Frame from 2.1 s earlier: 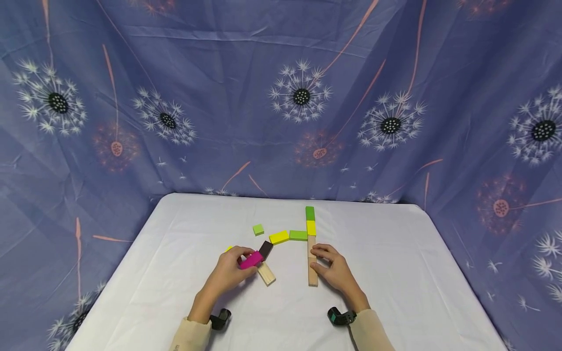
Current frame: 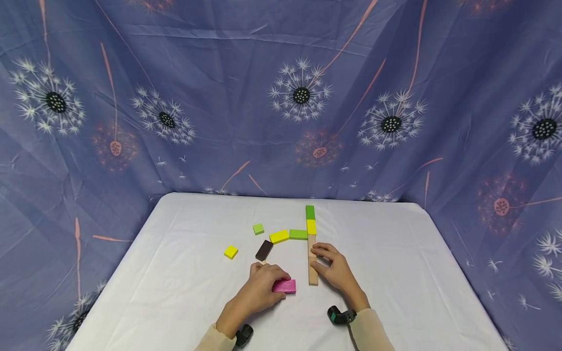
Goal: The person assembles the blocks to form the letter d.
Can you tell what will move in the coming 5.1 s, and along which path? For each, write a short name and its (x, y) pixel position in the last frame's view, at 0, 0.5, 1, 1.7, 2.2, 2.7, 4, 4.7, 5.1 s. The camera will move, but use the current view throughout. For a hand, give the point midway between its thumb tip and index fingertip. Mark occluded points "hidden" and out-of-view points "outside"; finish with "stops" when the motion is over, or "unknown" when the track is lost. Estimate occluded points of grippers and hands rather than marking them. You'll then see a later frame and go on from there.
left hand: (287, 292) (288, 291) (288, 292) (289, 292) (281, 280) (258, 264) (226, 250) (227, 257) (230, 259)

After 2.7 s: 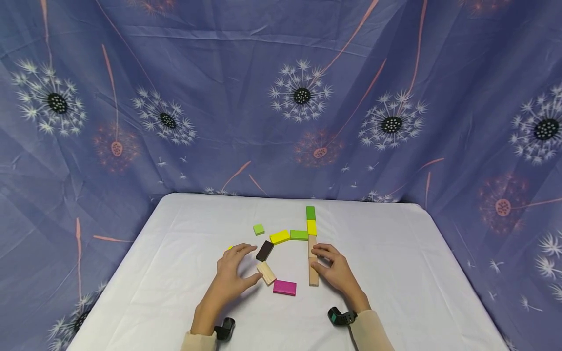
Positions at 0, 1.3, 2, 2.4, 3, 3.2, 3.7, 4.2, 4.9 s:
small yellow square block: (230, 248) (230, 248) (231, 252) (234, 254) (241, 256) (244, 257) (249, 260) (255, 265) (269, 273)
left hand: (258, 265) (227, 251) (228, 257) (231, 260) (239, 261) (242, 262) (246, 266) (253, 271) (268, 278)

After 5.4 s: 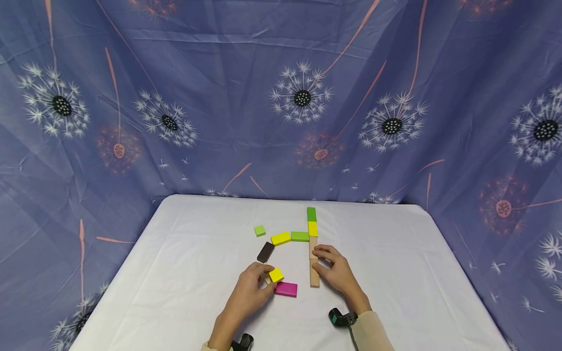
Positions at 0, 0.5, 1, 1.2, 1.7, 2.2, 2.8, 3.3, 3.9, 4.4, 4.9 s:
small yellow square block: (276, 275) (281, 277) (289, 278) (293, 279) (301, 284) (304, 287) stops
left hand: (275, 281) (280, 282) (288, 284) (291, 285) (299, 289) (302, 291) (302, 293) (301, 294) (303, 283) (287, 249) (267, 231)

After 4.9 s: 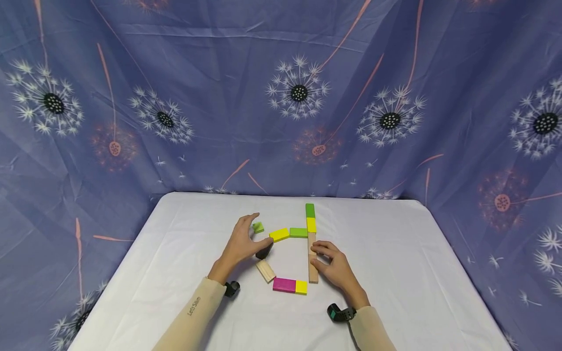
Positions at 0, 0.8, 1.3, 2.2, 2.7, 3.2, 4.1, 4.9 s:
small light green square block: (258, 227) (258, 227) (258, 227) (260, 229) (263, 236) (266, 247) (280, 261) (297, 278)
left hand: (265, 228) (256, 224) (257, 229) (260, 231) (263, 239) (266, 251) (279, 266) (297, 283)

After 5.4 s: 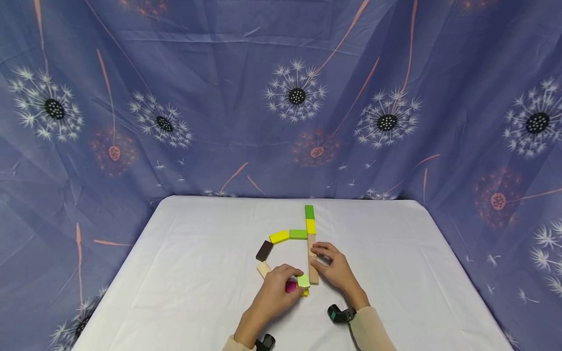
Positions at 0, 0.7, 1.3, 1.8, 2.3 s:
small light green square block: (303, 281) (309, 283) (313, 286) (315, 288) hidden
left hand: (304, 285) (310, 288) (314, 291) (315, 293) unknown

